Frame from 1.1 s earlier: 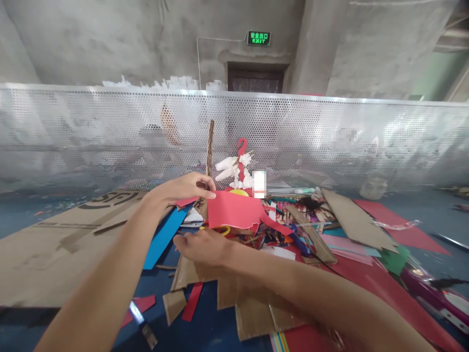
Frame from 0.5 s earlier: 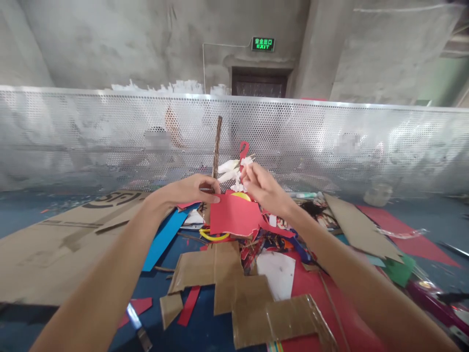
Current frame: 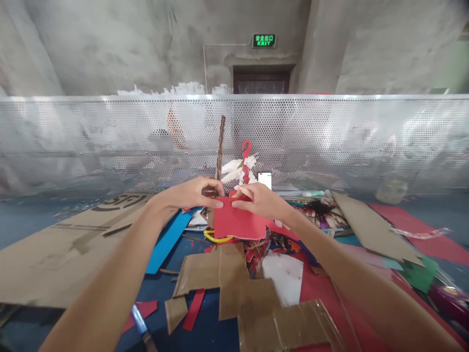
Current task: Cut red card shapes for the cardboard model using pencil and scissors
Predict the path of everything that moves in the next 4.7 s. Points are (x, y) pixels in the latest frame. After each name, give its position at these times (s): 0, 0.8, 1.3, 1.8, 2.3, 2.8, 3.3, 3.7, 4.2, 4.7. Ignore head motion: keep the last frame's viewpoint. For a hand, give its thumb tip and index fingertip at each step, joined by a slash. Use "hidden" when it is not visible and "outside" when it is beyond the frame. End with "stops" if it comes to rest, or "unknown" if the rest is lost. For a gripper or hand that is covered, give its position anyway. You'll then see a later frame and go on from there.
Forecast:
red card sheet: (240, 220) (239, 220) (239, 221) (238, 221) (238, 221) (238, 221) (237, 218) (233, 210) (232, 203) (227, 204)
pink pen: (240, 189) (240, 189) (240, 190) (241, 190) (240, 190) (240, 190) (257, 180) (231, 233) (229, 236) (236, 226)
right hand: (234, 203)/(255, 197) (234, 203)/(254, 200) (233, 203)/(243, 206) (233, 204)/(241, 206) (233, 204)/(242, 207) (232, 204)/(237, 204) (247, 173)/(235, 182) (235, 242)/(213, 236) (229, 235)/(218, 241) (223, 233)/(214, 232)

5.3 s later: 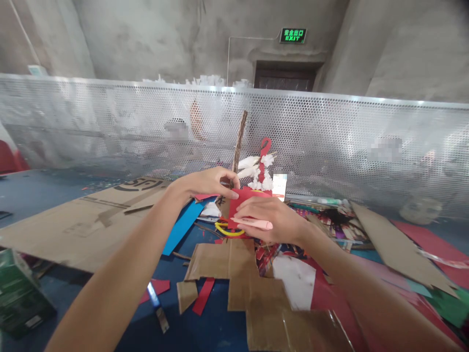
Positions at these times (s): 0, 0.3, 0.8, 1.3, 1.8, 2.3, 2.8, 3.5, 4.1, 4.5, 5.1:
red card sheet: (245, 197) (244, 196) (244, 196) (244, 195) (244, 195) (242, 195) (242, 196) (253, 218) (254, 224) (266, 235) (267, 241)
pink pen: (254, 223) (251, 223) (251, 223) (253, 223) (253, 222) (253, 223) (254, 221) (274, 197) (265, 204) (279, 213) (278, 222)
brown cardboard model with mast: (233, 178) (233, 178) (233, 179) (233, 178) (234, 178) (234, 178) (233, 178) (236, 176) (243, 179) (259, 188) (262, 201)
left hand: (239, 198)/(236, 195) (239, 199)/(236, 195) (239, 199)/(236, 196) (238, 198)/(236, 195) (237, 199)/(237, 195) (238, 198)/(237, 195) (237, 198)/(236, 194) (244, 194)/(240, 192) (251, 183)/(249, 193) (267, 193)/(265, 204) (252, 197)/(251, 194)
right hand: (240, 225)/(237, 225) (240, 226)/(236, 226) (240, 225)/(238, 226) (241, 225)/(239, 226) (242, 224)/(240, 226) (242, 224)/(240, 226) (243, 223)/(242, 226) (254, 201)/(258, 196) (250, 210)/(256, 195) (263, 223)/(270, 207) (266, 229)/(272, 213)

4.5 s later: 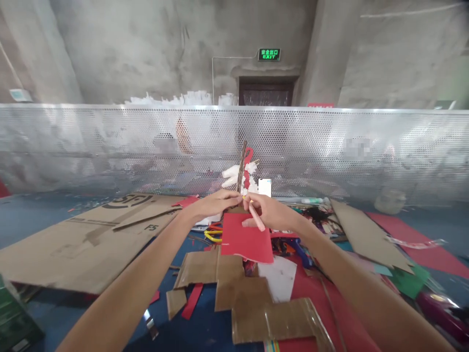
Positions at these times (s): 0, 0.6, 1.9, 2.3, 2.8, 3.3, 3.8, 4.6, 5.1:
red card sheet: (245, 237) (248, 242) (250, 248) (250, 249) (249, 250) (248, 247) (248, 246) stops
pink pen: (256, 216) (257, 224) (260, 223) (260, 224) (265, 221) (278, 208) (271, 221) (275, 206) (272, 207)
brown cardboard model with mast: (238, 196) (242, 207) (241, 212) (241, 213) (240, 212) (238, 212) stops
left hand: (245, 199)/(245, 209) (232, 204)/(233, 202) (237, 229)/(235, 228) (238, 230)/(235, 227) (238, 230)/(232, 229) (238, 229)/(232, 227) (236, 227)/(232, 225) stops
right hand: (243, 226)/(249, 212) (246, 232)/(251, 217) (250, 231)/(253, 217) (250, 233)/(252, 217) (255, 232)/(256, 216) (263, 210)/(252, 210) (259, 226)/(256, 217) (265, 217)/(258, 214) (266, 215)/(258, 220)

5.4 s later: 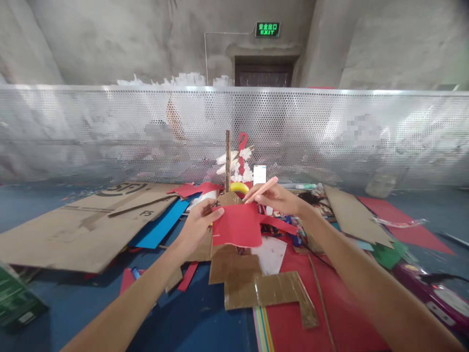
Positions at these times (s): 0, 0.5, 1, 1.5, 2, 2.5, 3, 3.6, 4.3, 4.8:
red card sheet: (237, 225) (237, 226) (235, 226) (236, 226) (236, 226) (236, 226) (236, 226) (236, 225) (218, 270) (218, 270)
pink pen: (261, 191) (265, 188) (263, 214) (263, 216) (264, 217) (264, 216) (264, 219) (275, 194) (227, 164) (180, 186)
brown cardboard model with mast: (227, 195) (228, 194) (228, 194) (228, 194) (228, 194) (228, 195) (228, 194) (228, 195) (221, 194) (197, 202)
left hand: (226, 208)/(223, 207) (227, 209)/(223, 207) (227, 209)/(223, 208) (226, 209)/(223, 207) (227, 208)/(223, 208) (227, 209)/(223, 208) (226, 209)/(223, 207) (225, 209)/(222, 208) (217, 202)/(215, 205) (169, 186)/(165, 190)
right hand: (255, 198)/(249, 206) (254, 197)/(246, 198) (255, 214)/(248, 207) (256, 217)/(249, 210) (257, 217)/(249, 211) (257, 218)/(249, 211) (257, 219)/(250, 213) (263, 190)/(255, 187) (210, 173)/(217, 167) (179, 195)/(183, 190)

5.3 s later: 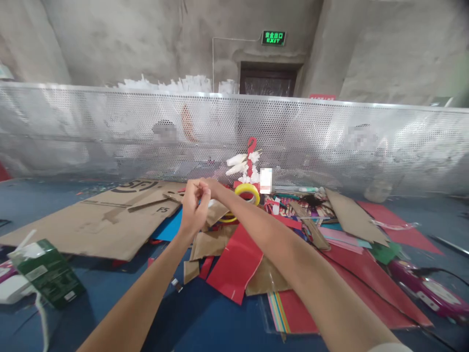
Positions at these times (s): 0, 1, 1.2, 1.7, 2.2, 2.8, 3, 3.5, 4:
red card sheet: (237, 260) (239, 254) (242, 243) (270, 235) (267, 236) (262, 242) stops
pink pen: hidden hidden (273, 197) (314, 211) (263, 218) (270, 221) (268, 223) (267, 226) (267, 227)
left hand: (210, 190)/(207, 189) (236, 227)/(240, 228) (233, 222)/(240, 221) (228, 232)/(242, 233) (229, 237)/(243, 241) (234, 240)/(249, 240) (235, 238)/(248, 239) stops

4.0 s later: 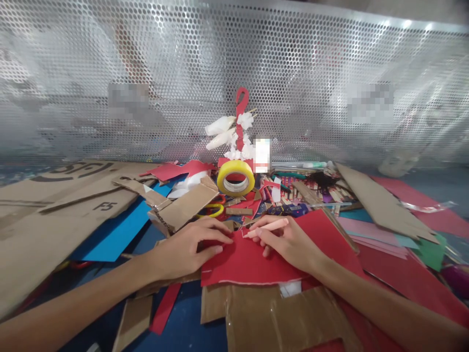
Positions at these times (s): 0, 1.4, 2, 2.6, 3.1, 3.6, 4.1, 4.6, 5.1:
pink pen: (266, 229) (267, 230) (267, 234) (267, 235) stops
right hand: (256, 230)/(250, 238) (258, 233)/(252, 247) (259, 237)/(255, 249) (259, 240)/(254, 250) (261, 244)/(254, 254) (260, 245)/(254, 256) (260, 246)/(254, 257) (261, 246)/(255, 257) (259, 241)/(257, 251)

